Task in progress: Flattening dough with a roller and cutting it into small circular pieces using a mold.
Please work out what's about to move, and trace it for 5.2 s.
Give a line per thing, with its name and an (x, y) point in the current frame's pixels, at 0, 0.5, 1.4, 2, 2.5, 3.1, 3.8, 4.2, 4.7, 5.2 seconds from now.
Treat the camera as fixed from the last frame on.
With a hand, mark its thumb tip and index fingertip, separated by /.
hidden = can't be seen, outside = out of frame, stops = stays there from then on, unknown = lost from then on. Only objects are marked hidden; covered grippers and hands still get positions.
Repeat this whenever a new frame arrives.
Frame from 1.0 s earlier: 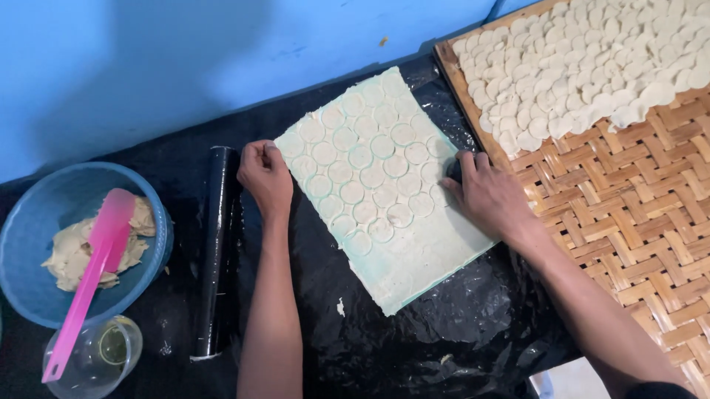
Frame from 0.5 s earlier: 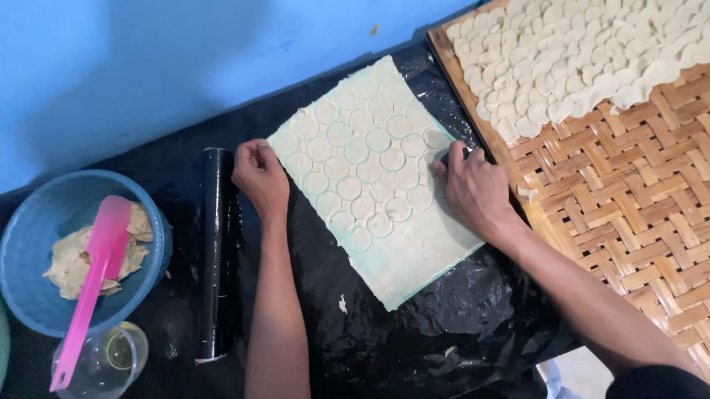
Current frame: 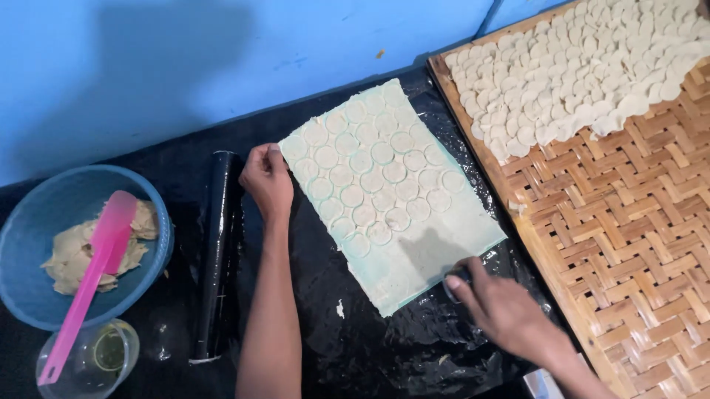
small dark round dough mold: (457, 282) (409, 259) (348, 247) (362, 267) (362, 265) (371, 238) (382, 229) (385, 258) (382, 257) (391, 246)
right hand: (455, 281)/(471, 271) (400, 259)/(417, 243) (336, 259)/(358, 237) (354, 283)/(367, 253) (349, 279)/(372, 253) (360, 250)/(378, 229) (371, 235)/(390, 220) (377, 273)/(389, 249) (370, 266)/(389, 240) (379, 255)/(398, 242)

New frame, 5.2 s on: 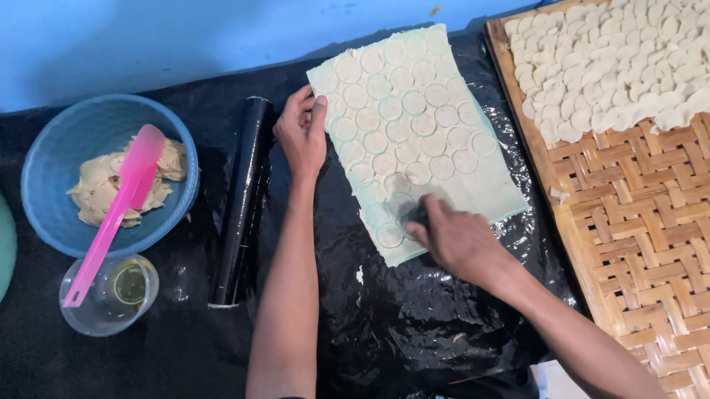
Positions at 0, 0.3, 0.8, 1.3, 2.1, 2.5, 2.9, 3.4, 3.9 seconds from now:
small dark round dough mold: (420, 216) (427, 197) (421, 196) (441, 193) (432, 219) (432, 215) (449, 204) (448, 189) (441, 188)
left hand: (322, 99)/(312, 88) (322, 100)/(313, 88) (318, 102)/(309, 88) (318, 100)/(308, 88) (315, 103)/(312, 97) (323, 113)/(324, 113) (334, 122)/(326, 111) (330, 121)/(323, 105) (330, 121)/(323, 105)
right hand: (408, 223)/(428, 213) (414, 211)/(433, 187) (407, 209)/(428, 190) (427, 202)/(446, 179) (420, 229)/(439, 208) (420, 222)/(440, 201) (440, 210)/(458, 195) (435, 201)/(454, 179) (428, 198)/(450, 181)

